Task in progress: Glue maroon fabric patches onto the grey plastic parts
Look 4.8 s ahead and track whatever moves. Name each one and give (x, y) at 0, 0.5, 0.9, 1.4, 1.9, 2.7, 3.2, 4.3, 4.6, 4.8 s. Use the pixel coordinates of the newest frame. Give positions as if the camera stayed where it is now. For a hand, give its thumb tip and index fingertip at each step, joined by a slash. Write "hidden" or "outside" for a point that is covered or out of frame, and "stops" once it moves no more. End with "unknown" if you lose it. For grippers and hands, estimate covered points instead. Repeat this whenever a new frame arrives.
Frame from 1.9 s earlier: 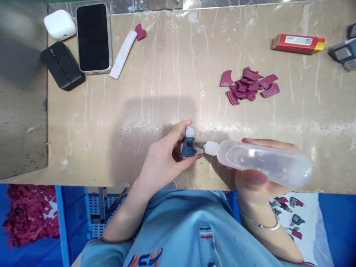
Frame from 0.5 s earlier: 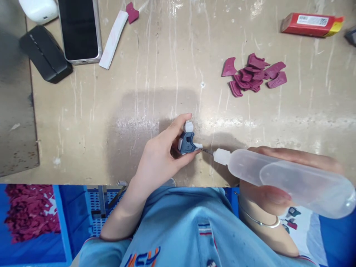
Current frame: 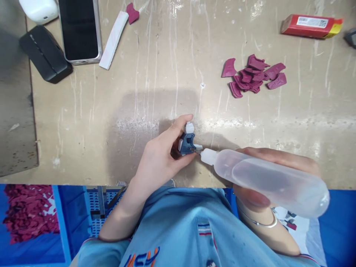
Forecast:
translucent glue bottle: (268, 180) (279, 172) outside (350, 115) stops
grey and white plastic part: (187, 142) (187, 143) (184, 144) (182, 146) (182, 146) (185, 145) (185, 145) (190, 142) (198, 142) (200, 143)
maroon fabric patch: (277, 81) (277, 81) (277, 81) (273, 80) (250, 113) (190, 145) (188, 145) (186, 143) (193, 148) (193, 150)
left hand: (193, 152)/(192, 118) (192, 152)/(192, 118) (191, 149)/(187, 120) (187, 150)/(186, 123) (189, 149)/(186, 123) (187, 152)/(191, 122) (185, 154)/(190, 124) (191, 148)/(190, 130) (189, 151)/(194, 128) (194, 153)/(192, 132)
right hand: (231, 176)/(225, 153) (246, 172)/(246, 140) (321, 113)/(324, 111) (275, 100)/(258, 88) (257, 113)/(243, 118) (199, 159)/(188, 154) (190, 156)/(180, 157) (192, 156)/(203, 162) (193, 151)/(200, 131) (193, 148)/(196, 139)

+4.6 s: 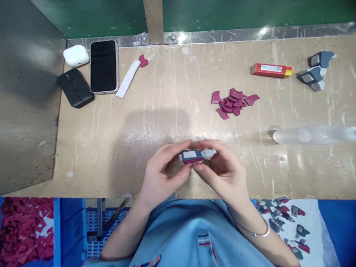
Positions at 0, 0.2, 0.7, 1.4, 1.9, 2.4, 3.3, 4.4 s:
grey and white plastic part: (196, 156) (198, 156) (198, 158) (203, 163) (199, 174) (200, 174) (195, 170) (199, 173)
maroon fabric patch: (192, 161) (192, 162) (195, 161) (200, 158) (196, 166) (194, 167) (193, 164) (191, 169)
left hand: (189, 164)/(192, 144) (193, 165)/(191, 148) (195, 163)/(193, 153) (205, 179)/(195, 151) (191, 170)/(190, 171) (201, 179)/(177, 169) (193, 172)/(186, 161) (186, 168)/(172, 185)
right hand: (192, 163)/(197, 147) (193, 160)/(194, 154) (191, 163)/(196, 156) (208, 164)/(200, 157) (197, 182)/(197, 168) (198, 183)/(198, 172) (199, 171)/(204, 170) (196, 181)/(220, 156)

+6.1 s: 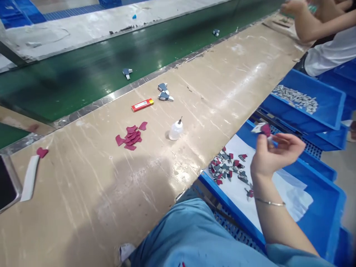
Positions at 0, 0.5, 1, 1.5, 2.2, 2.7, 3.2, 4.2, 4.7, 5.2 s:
translucent glue bottle: (176, 131) (176, 131) (176, 131) (176, 131) (172, 142) (163, 155) (163, 160) (152, 186) (156, 192) (156, 191)
grey and white plastic part: (127, 73) (127, 73) (104, 81) (74, 127) (99, 213) (112, 187) (99, 217) (113, 211) stops
right hand: (255, 137)/(272, 140) (223, 152)/(227, 154) unknown

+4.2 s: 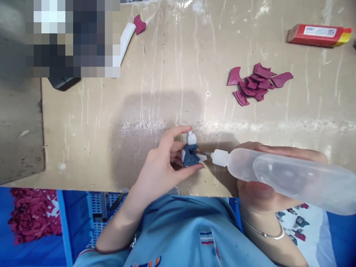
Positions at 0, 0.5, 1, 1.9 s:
translucent glue bottle: (292, 178) (285, 187) (275, 182) (260, 175)
right hand: (244, 183)/(254, 144) (230, 186)/(238, 153) unknown

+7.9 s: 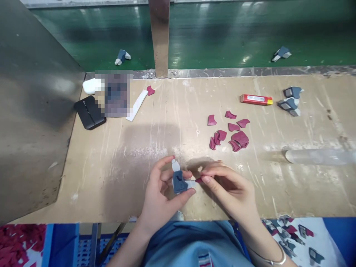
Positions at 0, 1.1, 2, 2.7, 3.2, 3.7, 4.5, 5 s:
grey and white plastic part: (179, 181) (175, 177) (183, 178) (174, 174) (170, 167) (178, 176) (199, 188) (206, 188)
maroon fabric patch: (200, 179) (198, 181) (185, 181) (171, 176) (167, 168) (175, 178) (196, 190) (203, 189)
grey and white plastic part: (282, 53) (282, 53) (282, 53) (203, 61) (179, 102) (184, 129) stops
left hand: (196, 190)/(173, 160) (190, 182)/(170, 156) (190, 190)/(184, 159) (178, 176)/(173, 157) (172, 171)/(168, 153) (184, 181)/(176, 151) (203, 196)/(196, 165) (208, 199)/(197, 177)
right hand: (200, 175)/(200, 176) (203, 186)/(199, 182) (192, 187)/(182, 186) (202, 71)/(199, 57) (173, 103)/(173, 99) (192, 194)/(181, 179) (207, 195)/(200, 195) (207, 196)/(208, 199)

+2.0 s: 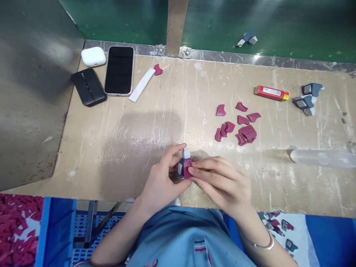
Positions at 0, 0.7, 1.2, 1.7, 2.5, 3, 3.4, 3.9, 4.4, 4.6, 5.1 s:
grey and white plastic part: (184, 165) (176, 160) (174, 152) (182, 162) (202, 176) (210, 176) (213, 179) (218, 184) (219, 179) (218, 179) (216, 191)
maroon fabric patch: (187, 168) (173, 161) (170, 153) (178, 163) (199, 177) (206, 177) (208, 184) (210, 189) (212, 189) stops
grey and white plastic part: (248, 39) (221, 41) (188, 86) (191, 115) stops
left hand: (190, 177)/(187, 147) (181, 162)/(176, 143) (176, 155)/(173, 138) (188, 166)/(181, 136) (206, 184)/(201, 153) (213, 186)/(202, 165) (208, 185)/(198, 176) (215, 188)/(185, 184) (215, 182)/(181, 182) (213, 177)/(178, 177) (213, 198)/(212, 186)
right hand: (194, 175)/(184, 172) (218, 53)/(216, 36) (181, 87)/(181, 83) (195, 180)/(184, 165) (210, 184)/(203, 182) (209, 185)/(212, 187) (210, 195)/(222, 181) (214, 188)/(231, 182) (218, 184)/(242, 184) (217, 185)/(230, 180) (220, 198)/(209, 186)

